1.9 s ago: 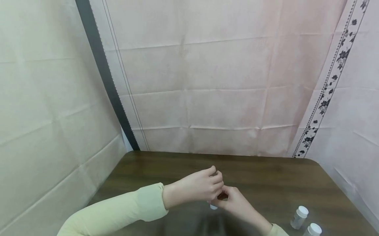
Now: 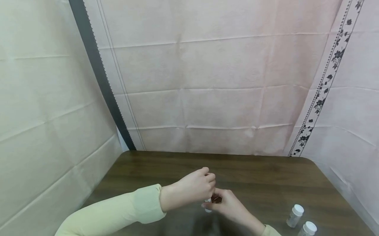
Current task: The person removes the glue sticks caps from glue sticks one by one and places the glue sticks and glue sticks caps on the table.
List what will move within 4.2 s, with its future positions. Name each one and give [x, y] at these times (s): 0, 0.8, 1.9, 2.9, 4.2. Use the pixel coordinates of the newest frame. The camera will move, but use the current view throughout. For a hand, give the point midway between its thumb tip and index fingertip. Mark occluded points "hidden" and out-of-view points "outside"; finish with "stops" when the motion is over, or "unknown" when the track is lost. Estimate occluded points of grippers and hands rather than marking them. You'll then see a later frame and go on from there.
clear plastic glue stick cap: hidden hidden hidden [140, 164] [141, 211]
left hand: [205, 185] [208, 179] [174, 145] [140, 165] [142, 215]

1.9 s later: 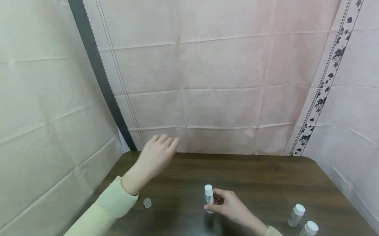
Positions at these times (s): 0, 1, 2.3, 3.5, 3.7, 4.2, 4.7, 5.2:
white glue stick: [209, 198] [210, 196] [211, 196] [249, 215] [256, 220] [265, 224] [270, 227] [269, 227]
clear plastic glue stick cap: hidden [140, 164] [142, 211] [141, 211] stops
left hand: [174, 144] [140, 165] [143, 215] [142, 216] [142, 216] [142, 217] [140, 218] [138, 210]
right hand: [204, 204] [205, 202] [207, 202] [243, 219] [250, 224] [260, 228] [262, 231] [272, 209]

